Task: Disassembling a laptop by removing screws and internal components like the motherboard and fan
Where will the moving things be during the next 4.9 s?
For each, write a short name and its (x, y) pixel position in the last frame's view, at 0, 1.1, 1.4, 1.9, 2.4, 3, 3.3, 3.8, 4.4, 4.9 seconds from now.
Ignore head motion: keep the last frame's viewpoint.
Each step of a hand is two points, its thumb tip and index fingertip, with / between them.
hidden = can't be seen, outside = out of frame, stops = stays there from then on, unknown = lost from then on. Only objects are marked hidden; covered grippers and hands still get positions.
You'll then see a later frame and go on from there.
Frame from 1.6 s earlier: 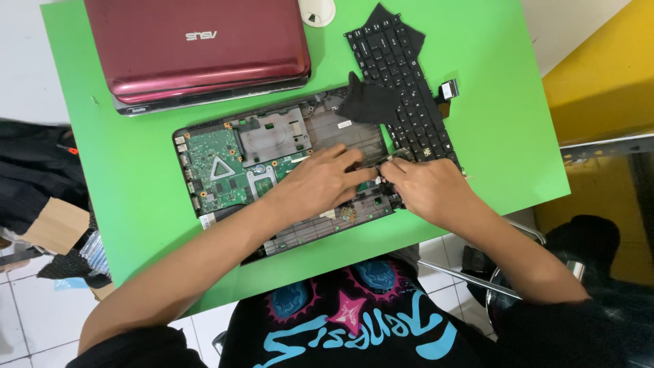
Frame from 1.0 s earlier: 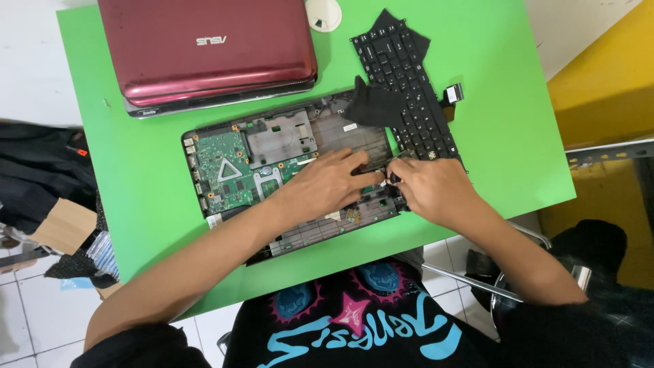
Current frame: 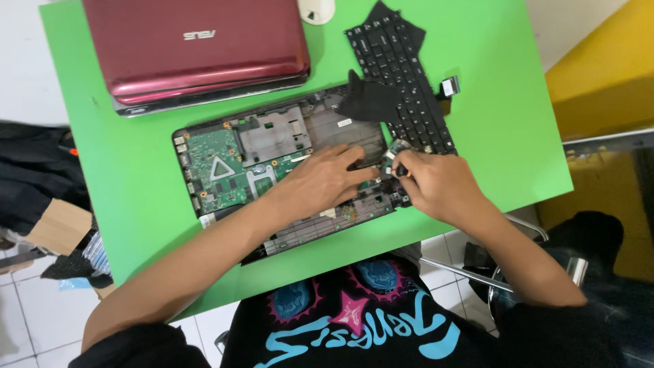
green laptop motherboard with fan: (257, 176) (261, 174) (262, 172) (215, 202) (285, 139) (333, 107) (322, 121) (320, 109) (334, 89) (306, 71)
orange and black screwdriver: (402, 170) (448, 157) (442, 168) (408, 158) (351, 193) (371, 158) (370, 162) (387, 148) (376, 150) (403, 125)
left hand: (355, 190)/(370, 176) (393, 166)/(392, 160) (405, 157)/(406, 154) (318, 69)/(332, 73) outside/(351, 25) outside outside (310, 63)/(301, 47) (269, 134)/(282, 118) (196, 95)/(205, 84)
right hand: (405, 183)/(401, 166) (436, 145)/(433, 139) (428, 150)/(426, 144) (394, 150)/(390, 148) (323, 198)/(329, 137) (337, 142)/(360, 151) (333, 148)/(356, 158) (347, 140)/(351, 134) (371, 95)/(362, 102) (378, 97)/(383, 89)

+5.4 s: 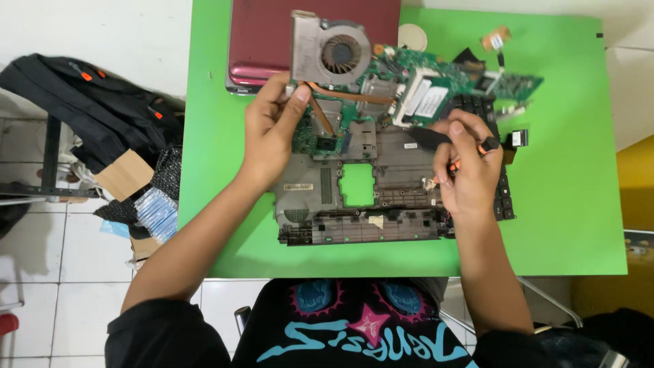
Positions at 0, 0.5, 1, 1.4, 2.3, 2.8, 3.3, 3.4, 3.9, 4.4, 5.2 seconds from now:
green laptop motherboard with fan: (390, 88) (335, 58) (303, 38) (304, 33) (316, 32) (335, 40) (342, 46) (337, 45) (321, 30) stops
orange and black screwdriver: (470, 156) (401, 153) (479, 113) (460, 142) hidden hidden (458, 138) stops
black cloth: (429, 138) (429, 138) (429, 138) (429, 138) (422, 123) (437, 111) (347, 167) (325, 169) (318, 153) (324, 148) (332, 145)
left hand: (299, 85)/(309, 77) (269, 67)/(276, 63) (248, 59)/(251, 55) (248, 55)/(246, 47) (259, 39)/(266, 24) (284, 26)/(267, 36) (303, 61)/(273, 37) (303, 80)/(272, 42) (284, 117)/(266, 118) (286, 109)/(259, 121) (294, 124)/(304, 119)
right hand: (455, 127)/(448, 116) (393, 158)/(388, 138) (468, 117)/(486, 94) (454, 134)/(462, 120) (429, 134)/(424, 117) (438, 119)/(433, 97) (357, 170)/(339, 156) (330, 173)/(318, 158) (326, 160)/(327, 151) (332, 159)/(334, 153) (336, 157)/(338, 151)

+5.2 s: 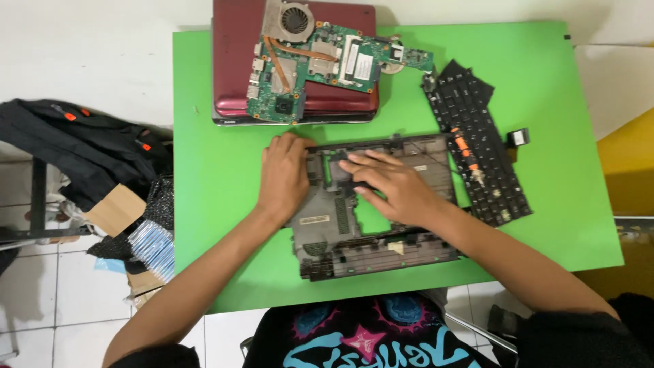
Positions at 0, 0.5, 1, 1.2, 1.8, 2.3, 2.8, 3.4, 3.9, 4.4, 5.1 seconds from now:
black cloth: (354, 182) (351, 149) (353, 145) (373, 140) (320, 160) (294, 162) (291, 170) (332, 195) (337, 211) (319, 217) (323, 162)
black laptop bottom case: (374, 208) (375, 209) (372, 207) (360, 202) (366, 203) (359, 204) stops
left hand: (303, 156)/(313, 150) (287, 156)/(279, 156) (285, 152)/(280, 154) (267, 144)/(269, 143) (281, 151)/(283, 147) (279, 153)/(275, 151) (275, 153)/(272, 153) (278, 151)/(275, 152) (278, 152)/(275, 152) (277, 152)/(274, 152) (282, 158)/(276, 151)
right hand: (353, 188)/(354, 182) (354, 153)/(353, 141) (355, 147)/(355, 135) (370, 143)/(370, 132) (311, 161)/(310, 156) (292, 166)/(293, 161) (290, 181)/(291, 175) (317, 202)/(312, 196) (325, 213)/(315, 203) (303, 215)/(307, 214) (306, 170)/(300, 162)

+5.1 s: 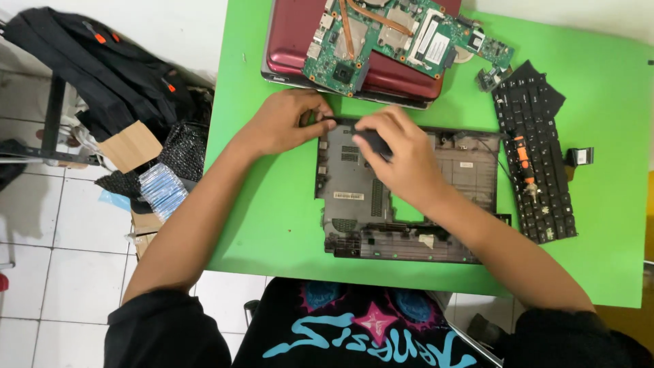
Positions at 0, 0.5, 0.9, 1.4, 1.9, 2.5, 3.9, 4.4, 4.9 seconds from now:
black cloth: (373, 142) (359, 192) (365, 141) (355, 165) (341, 212) (378, 210) (359, 211) (371, 231) (451, 155)
black laptop bottom case: (407, 191) (407, 191) (407, 191) (407, 191) (407, 191) (407, 191) (417, 200) stops
left hand: (332, 128)/(326, 120) (333, 128)/(325, 120) (334, 127)/(324, 120) (333, 127)/(324, 120) (332, 127)/(325, 120) (332, 126)/(326, 119) (357, 173)/(359, 160) (354, 174)/(352, 158) (354, 160)/(354, 155)
right hand: (356, 147)/(353, 137) (358, 195)/(339, 188) (363, 154)/(355, 152) (343, 162)/(332, 156) (344, 213)/(333, 213) (369, 215)/(369, 203) (349, 215)/(346, 205) (354, 221)/(350, 215) (430, 155)/(429, 146)

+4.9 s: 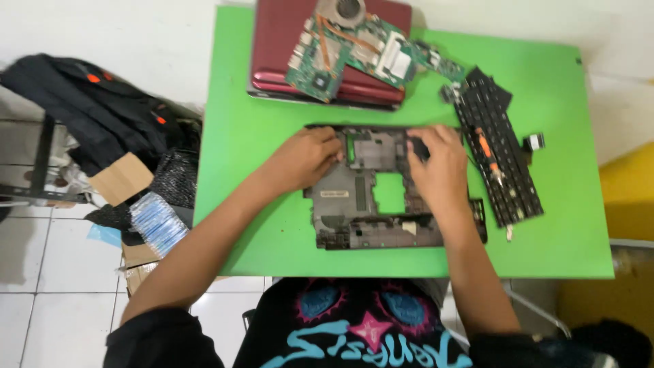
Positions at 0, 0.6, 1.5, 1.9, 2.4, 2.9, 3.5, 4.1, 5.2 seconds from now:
black cloth: (419, 149) (415, 146) (339, 184) (331, 225) (360, 208) (392, 218) (378, 235) (335, 204) (330, 195)
left hand: (336, 163)/(335, 158) (343, 154)/(328, 146) (340, 153)/(336, 146) (343, 153)/(332, 145) (339, 152)/(332, 145) (338, 153)/(331, 145) (338, 151)/(331, 145) (340, 152)/(332, 144) (339, 151)/(337, 145)
right hand: (401, 151)/(399, 143) (398, 150)/(393, 141) (337, 196)/(328, 188) (316, 223)/(309, 218) (345, 212)/(337, 207) (375, 225)/(364, 220) (364, 229)/(360, 226) (326, 210)/(324, 207) (322, 203)/(314, 191)

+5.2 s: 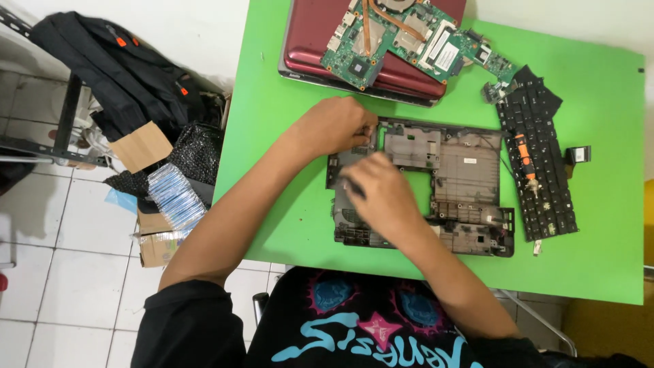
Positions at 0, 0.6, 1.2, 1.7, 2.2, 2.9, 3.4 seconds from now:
black cloth: (354, 188) (349, 225) (356, 211) (373, 192) (370, 178) (361, 213) (389, 187)
left hand: (366, 142)/(364, 135) (365, 142)/(364, 135) (365, 143)/(362, 136) (363, 142)/(361, 136) (357, 132)/(354, 126) (355, 133)/(352, 130) (359, 144)/(354, 136)
right hand: (343, 195)/(337, 183) (341, 221)/(330, 212) (351, 215)/(342, 203) (361, 189)/(351, 178) (365, 184)/(357, 176) (360, 206)/(347, 194) (376, 192)/(374, 180)

